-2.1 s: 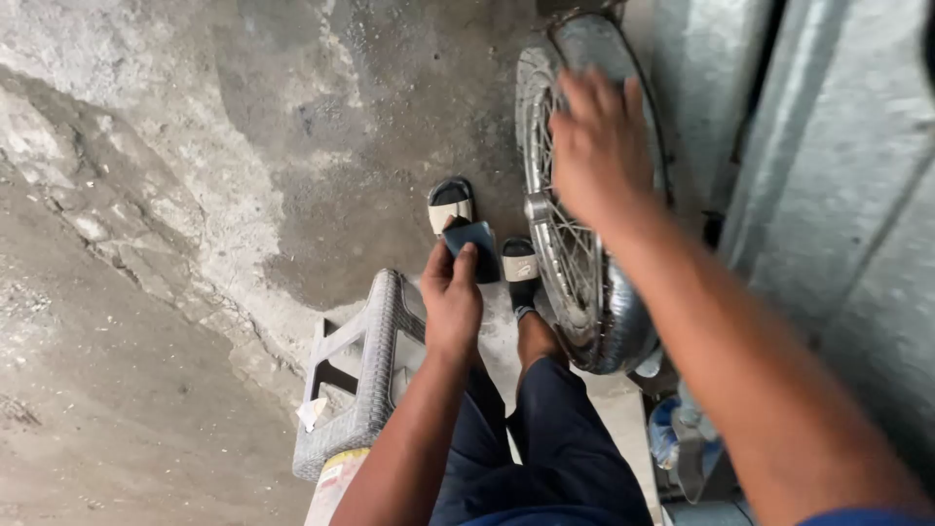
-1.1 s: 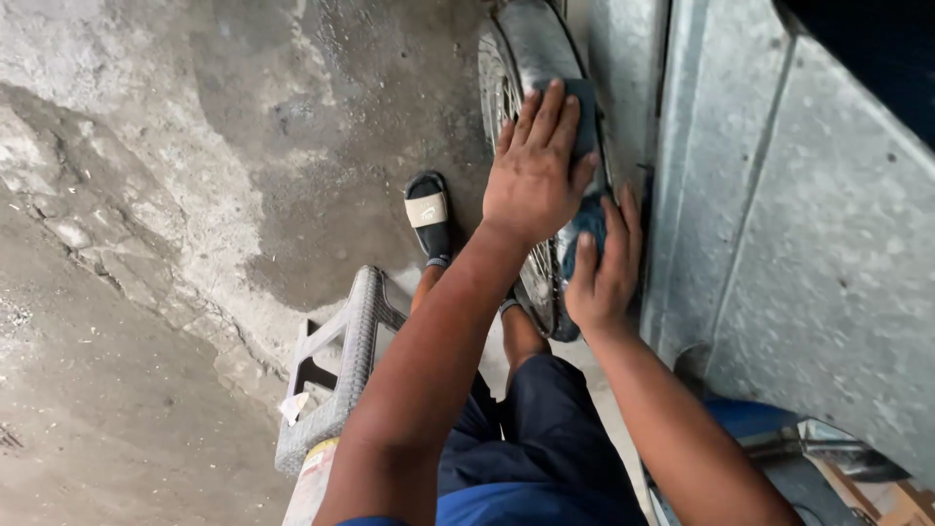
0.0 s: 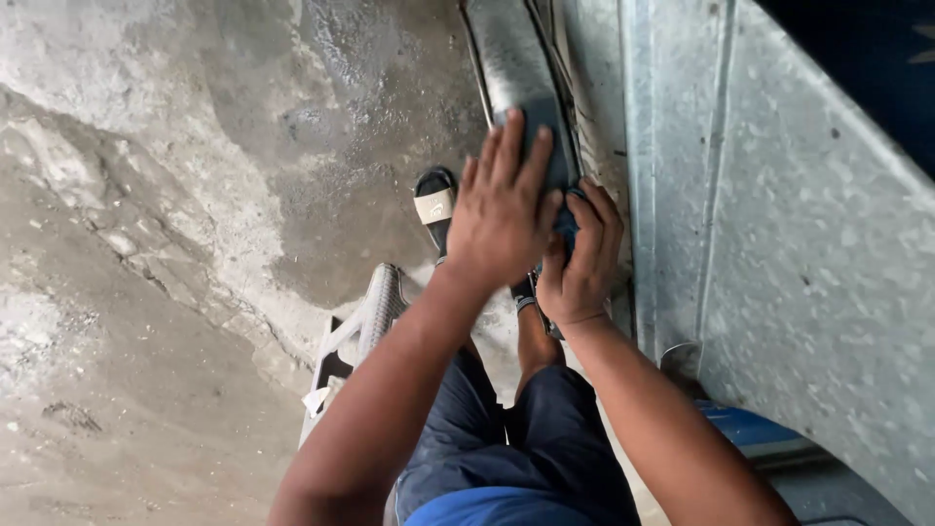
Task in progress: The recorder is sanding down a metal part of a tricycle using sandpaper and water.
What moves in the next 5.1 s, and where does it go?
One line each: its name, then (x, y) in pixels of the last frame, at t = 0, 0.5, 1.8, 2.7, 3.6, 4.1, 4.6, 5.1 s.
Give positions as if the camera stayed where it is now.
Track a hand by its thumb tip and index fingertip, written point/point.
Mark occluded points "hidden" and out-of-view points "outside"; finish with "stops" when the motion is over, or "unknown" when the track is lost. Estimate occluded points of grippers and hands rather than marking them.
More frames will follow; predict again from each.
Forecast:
dark sandpaper sheet: (532, 139) (527, 140) outside (374, 485) (372, 512) outside outside outside
teal cloth rag: (567, 219) (557, 218) outside (369, 522) outside outside stops
left hand: (554, 171)/(537, 103) (538, 174)/(534, 122) outside (368, 489)/(372, 478) (368, 515)/(372, 498) outside outside outside
right hand: (554, 231)/(572, 197) (538, 230)/(566, 192) outside (379, 522)/(350, 507) outside/(369, 519) outside outside outside

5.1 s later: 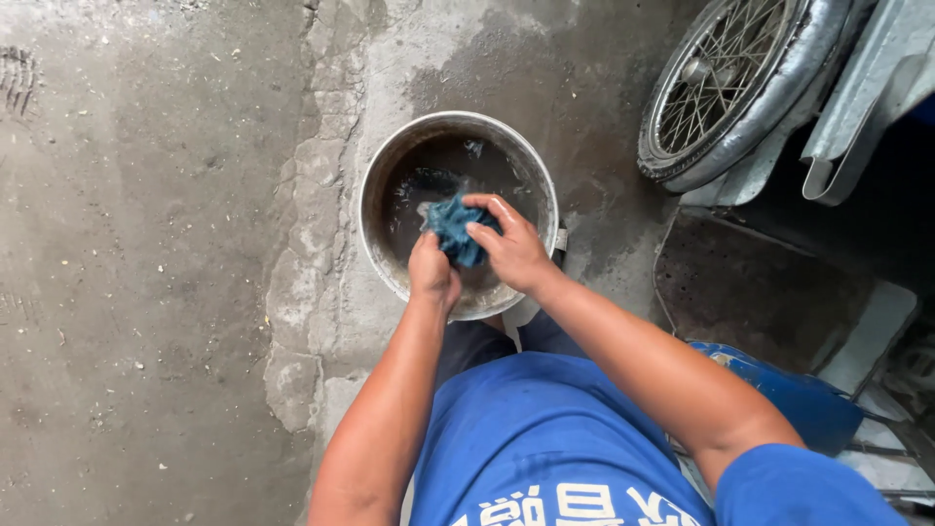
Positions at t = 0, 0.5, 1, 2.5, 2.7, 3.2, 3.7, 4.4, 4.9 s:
dark sandpaper sheet: (447, 233) (461, 234) (418, 235) (583, 190) (669, 176) (687, 167) (822, 36) (853, 2) (835, 38)
teal cloth rag: (457, 228) (492, 185) (454, 255) (613, 171) (684, 165) (839, 46) (807, 88) (803, 98) (800, 104)
left hand: (438, 225)/(453, 214) (436, 233)/(448, 227) (423, 234)/(431, 221) (582, 179)/(598, 162) (658, 161)/(668, 149) (679, 161)/(681, 155) (818, 77)/(833, 38) (872, 64)/(862, 17) (851, 94)/(845, 47)
right hand: (469, 233)/(463, 210) (479, 182)/(494, 186) (469, 266)/(465, 243) (599, 175)/(628, 147) (684, 165)/(691, 146) (818, 64)/(848, 42) (801, 89)/(812, 89) (784, 93)/(795, 97) (795, 95)/(804, 94)

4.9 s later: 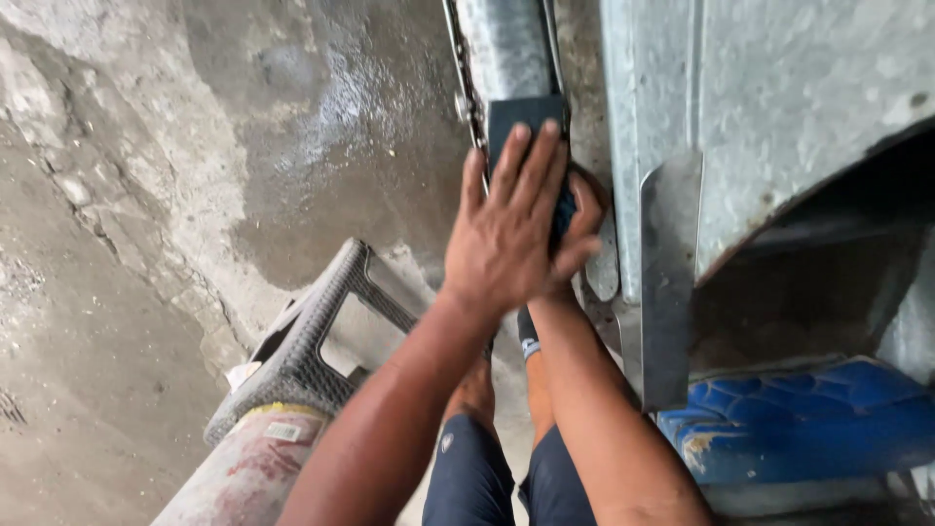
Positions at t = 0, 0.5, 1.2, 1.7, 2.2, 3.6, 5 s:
dark sandpaper sheet: (526, 129) (519, 107) (510, 51) (496, 34) (501, 84) (483, 99) hidden
teal cloth rag: (564, 212) (559, 187) (569, 204) (569, 82) (432, 194) (567, 45) (537, 121)
left hand: (603, 225)/(559, 123) (585, 217)/(550, 109) (571, 106)/(534, 36) (573, 129)/(540, 44) (563, 174)/(532, 99) (545, 175)/(523, 99) unknown
right hand: (542, 210)/(568, 179) (541, 202)/(572, 173) (586, 192)/(590, 170) (582, 97)/(571, 75) (437, 188)/(430, 166) outside (590, 91)/(561, 78)

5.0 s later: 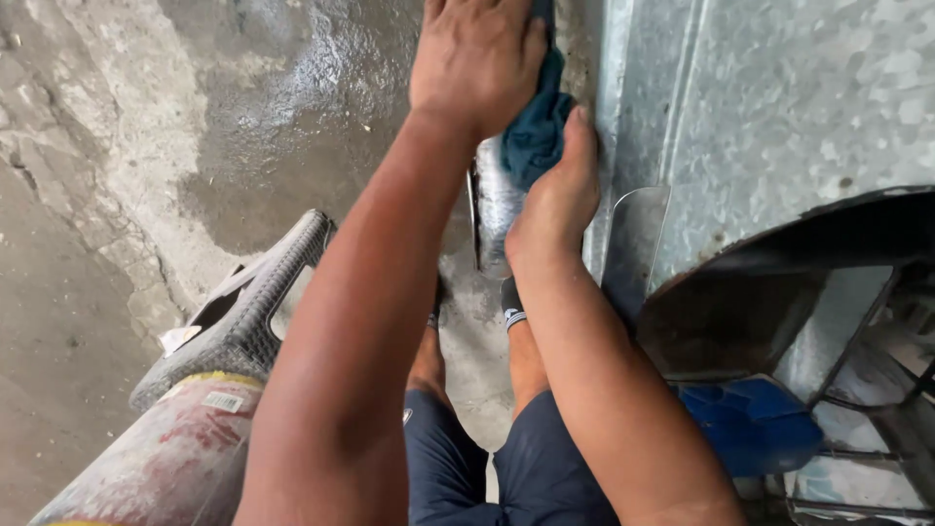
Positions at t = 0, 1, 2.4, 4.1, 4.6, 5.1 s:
teal cloth rag: (535, 131) (523, 161) (518, 171) (508, 188) (513, 187) (510, 178)
right hand: (588, 114)/(562, 94) (599, 126)/(560, 101) (601, 131)/(561, 101) (589, 145)/(559, 111) (599, 136)/(566, 103) (595, 139)/(563, 104)

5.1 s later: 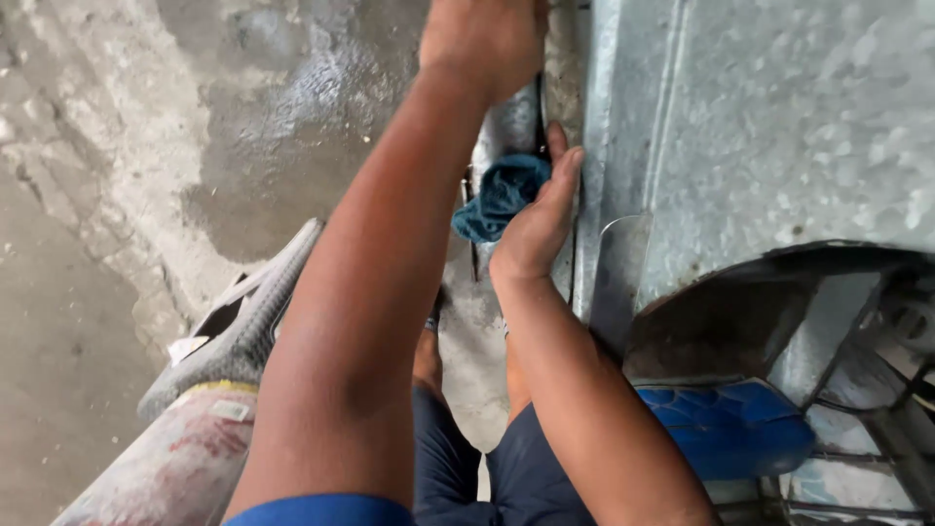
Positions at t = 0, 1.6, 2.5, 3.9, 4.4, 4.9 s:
dark sandpaper sheet: hidden (398, 280) (511, 136) hidden hidden hidden
teal cloth rag: (500, 199) hidden (563, 259) (543, 239) (550, 227) (555, 232)
left hand: (548, 25)/(535, 4) (395, 280)/(403, 253) (532, 205)/(512, 143) (581, 141)/(510, 64) (572, 161)/(510, 81) (587, 145)/(519, 63)

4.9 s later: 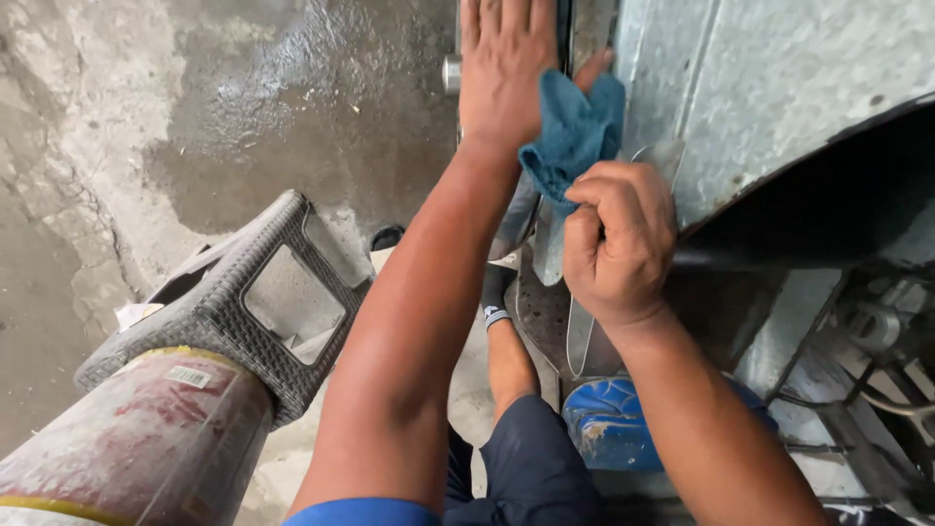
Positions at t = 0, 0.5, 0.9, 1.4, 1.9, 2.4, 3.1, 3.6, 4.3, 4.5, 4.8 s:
dark sandpaper sheet: hidden hidden (535, 49) (525, 22) (565, 13) (557, 18) (563, 40) (563, 52) (564, 64) (577, 4) (568, 47)
teal cloth rag: (573, 139) (577, 130) (563, 152) (566, 137) (579, 123) (562, 134) (567, 139) (560, 143) (560, 141) (598, 101) (566, 131)
left hand: (598, 75)/outside (605, 51)/outside (566, 131)/(532, 48) (562, 122)/(539, 29) (567, 114)/(565, 27) (573, 126)/(566, 31) (554, 125)/(559, 54) (568, 128)/(569, 48) (564, 150)/(566, 65) (514, 142)/(544, 43) (541, 156)/(557, 61)

